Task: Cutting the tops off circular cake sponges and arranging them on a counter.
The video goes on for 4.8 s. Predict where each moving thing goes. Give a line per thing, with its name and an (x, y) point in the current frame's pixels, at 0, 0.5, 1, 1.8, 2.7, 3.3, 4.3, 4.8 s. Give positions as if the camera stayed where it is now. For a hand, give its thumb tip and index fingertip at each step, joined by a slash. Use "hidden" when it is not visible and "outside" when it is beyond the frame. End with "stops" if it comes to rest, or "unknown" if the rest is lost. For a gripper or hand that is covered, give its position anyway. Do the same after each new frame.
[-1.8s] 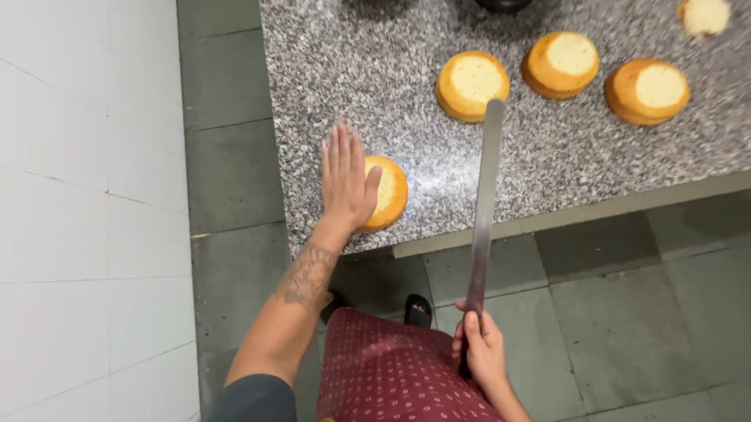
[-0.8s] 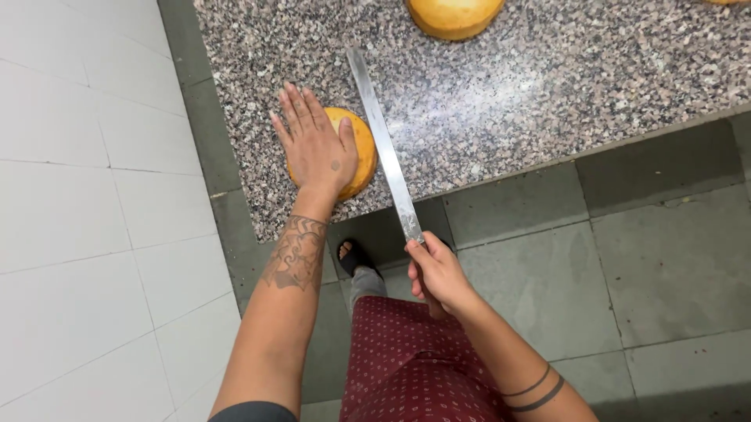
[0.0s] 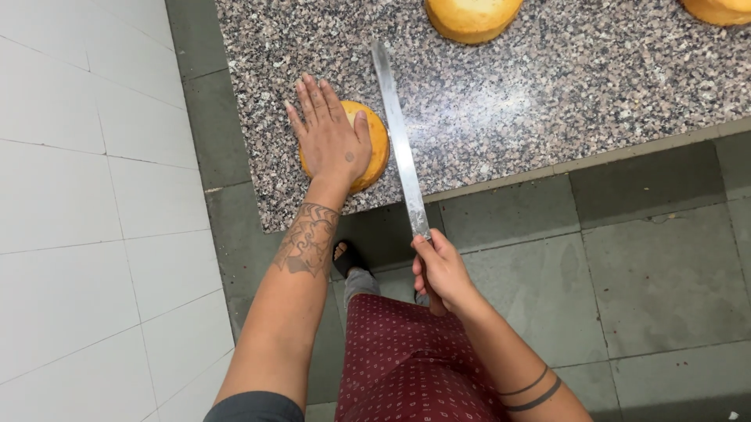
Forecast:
long serrated cake knife: (407, 170) (411, 215) (413, 226) (376, 196) (393, 252) (392, 256) (501, 260) (535, 261)
golden-rimmed sponge slice: hidden hidden hidden hidden hidden hidden (341, 134) (293, 26)
left hand: (360, 113)/(318, 82) (360, 114)/(318, 81) (358, 110)/(317, 79) (356, 111)/(317, 77) (400, 167)/(340, 126) (400, 168)/(339, 130) (325, 139)/(294, 128) (301, 37)/outside
right hand: (417, 237)/(414, 249) (422, 280)/(420, 290) (427, 294)/(427, 303) (386, 244)/(391, 253) (404, 289)/(407, 296) (397, 277)/(404, 285) unknown

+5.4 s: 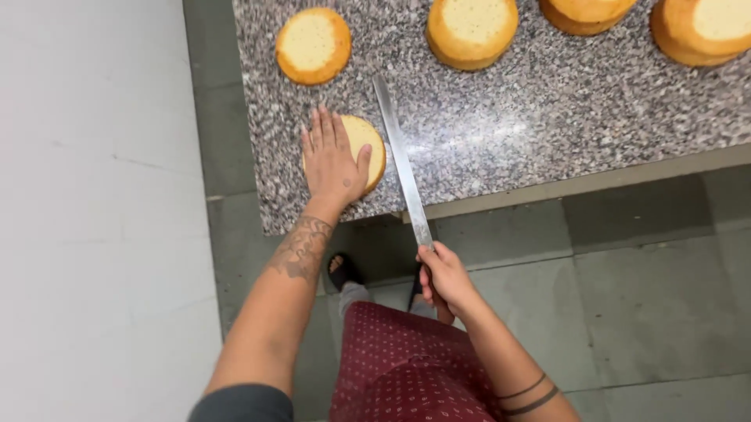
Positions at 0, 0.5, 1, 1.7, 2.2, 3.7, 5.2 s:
long serrated cake knife: (411, 193) (416, 227) (410, 221) (375, 202) (370, 217) (308, 268) (529, 178)
round sponge cake: (346, 155) (346, 155) (346, 155) (346, 155) (346, 155) (346, 155) (323, 161)
left hand: (368, 146)/(331, 113) (371, 145)/(334, 113) (370, 131)/(335, 98) (375, 147)/(335, 110) (400, 175)/(356, 134) (392, 170)/(350, 140) (301, 160)/(285, 147)
right hand: (423, 245)/(419, 258) (432, 290)/(431, 300) (427, 281)/(427, 292) (386, 238)/(389, 249) (378, 245)/(384, 256) (388, 307)/(405, 311) (495, 267)/(488, 274)

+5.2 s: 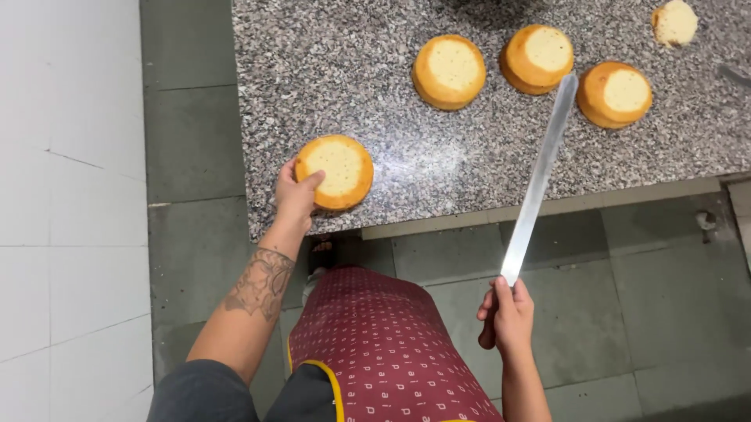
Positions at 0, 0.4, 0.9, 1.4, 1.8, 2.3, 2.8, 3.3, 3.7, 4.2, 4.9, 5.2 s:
long serrated cake knife: (530, 205) (518, 244) (521, 240) (513, 219) (506, 243) (521, 194) (606, 159) (547, 141) (518, 148) (471, 176) (509, 192) (487, 223)
round sponge cake: (334, 173) (337, 176) (338, 174) (362, 125) (345, 43) (320, 41) (336, 41) stops
round sponge cake: (448, 73) (448, 73) (448, 73) (448, 73) (448, 73) (448, 73) (448, 73) (494, 73) (385, 194) (100, 301) (392, 186) (399, 157)
left hand: (320, 171)/(302, 157) (324, 173)/(306, 157) (321, 165)/(315, 168) (340, 110)/(343, 105) (303, 31)/(280, 28) (279, 28)/(269, 23) (380, 38)/(357, 21) (475, 83)/(450, 76) (367, 196)/(359, 180) (90, 325)/(64, 303) (372, 186)/(360, 178) (361, 172)/(330, 168)
right hand: (500, 278)/(491, 284) (487, 306)/(478, 311) (490, 307)/(481, 311) (473, 276)/(463, 282) (464, 284)/(454, 287) (487, 251)/(477, 258) (581, 214)/(570, 221) (550, 198)/(545, 209) (517, 198)/(526, 173) (461, 226)/(468, 205) (504, 250)/(506, 228) (493, 288)/(494, 266)

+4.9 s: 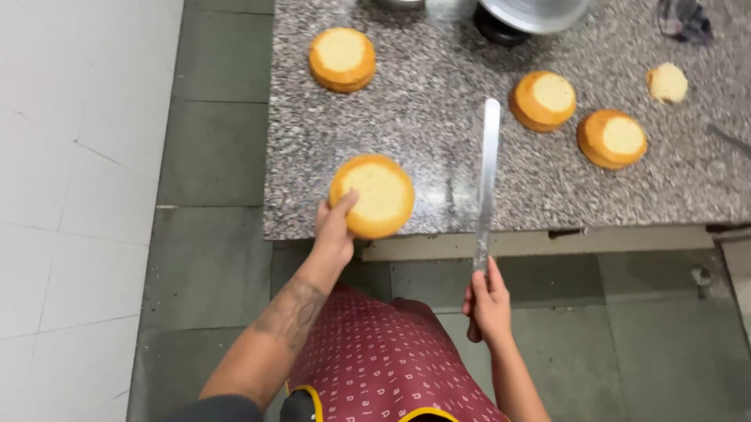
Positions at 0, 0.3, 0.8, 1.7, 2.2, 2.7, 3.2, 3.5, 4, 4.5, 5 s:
long serrated cake knife: (485, 217) (464, 247) (465, 228) (427, 221) (420, 225) (418, 226) (420, 253) (413, 202) (405, 202) (394, 200) (386, 196)
round sponge cake: (372, 196) (385, 171) stops
left hand: (350, 192)/(342, 185) (344, 180)/(317, 173) (360, 169)/(339, 142) (406, 217)/(392, 164) (406, 214)/(393, 162) (408, 206)/(392, 157) (409, 205)/(391, 156) (409, 207)/(392, 156) (415, 206)/(394, 156) (415, 202)/(392, 155) (424, 202)/(393, 154)
right hand: (474, 273)/(480, 253) (462, 312)/(467, 291) (459, 273)/(452, 279) (424, 254)/(416, 261) (418, 254)/(410, 264) (416, 255)/(409, 265) (418, 280)/(414, 291) (410, 229)/(409, 239) (403, 224)/(400, 232) (394, 223)/(392, 236) (394, 229)/(394, 246)

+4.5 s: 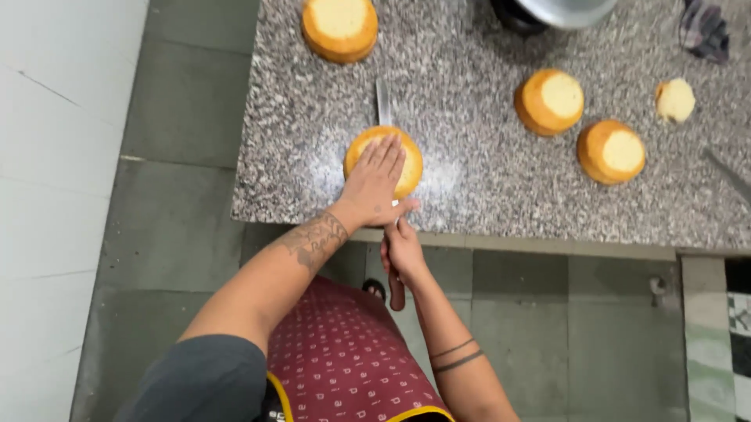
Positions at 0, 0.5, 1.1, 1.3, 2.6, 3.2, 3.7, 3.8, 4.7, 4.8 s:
long serrated cake knife: (392, 197) (382, 189) (388, 255) (366, 211) (444, 256) (413, 213) (407, 210) (408, 197) (386, 215) (387, 218)
left hand: (415, 205)/(399, 149) (425, 206)/(400, 149) (425, 211)/(396, 155) (429, 212)/(400, 157) (394, 144)/(387, 114) (409, 163)/(393, 121) (408, 164)/(394, 124) (409, 162)/(394, 121) (412, 165)/(391, 116) (416, 168)/(392, 117)
right hand: (388, 222)/(384, 235) (385, 225)/(382, 244) (389, 276)/(387, 284) (384, 256)/(385, 271) (432, 295)/(426, 305) (410, 239)/(402, 252) (403, 235)/(396, 245) (401, 225)/(393, 229) (384, 238)/(378, 248) (384, 243)/(379, 255)

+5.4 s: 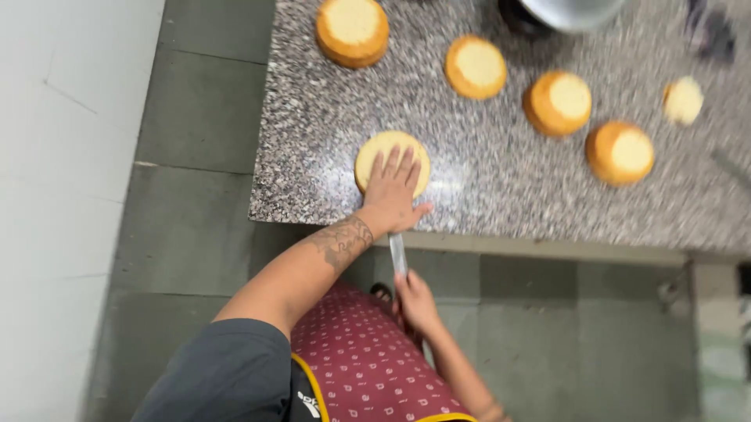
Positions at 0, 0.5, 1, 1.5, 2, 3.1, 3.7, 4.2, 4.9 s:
long serrated cake knife: (398, 252) (396, 251) (401, 256) (407, 262) (429, 178) (469, 203) (512, 326) (460, 339) (582, 243)
left hand: (431, 207)/(416, 160) (434, 211)/(414, 158) (438, 213)/(418, 159) (355, 157)/(378, 137) (368, 135)/(443, 150) (312, 169)/(351, 181) (396, 244)/(404, 251) (458, 244)/(456, 245) outside
right hand: (398, 273)/(398, 286) (397, 272)/(398, 285) (404, 278)/(405, 292) (419, 297)/(422, 308) (429, 236)/(428, 249) (455, 260)/(473, 239) (497, 375)/(495, 368) (464, 384)/(457, 398) (555, 296)/(544, 302)

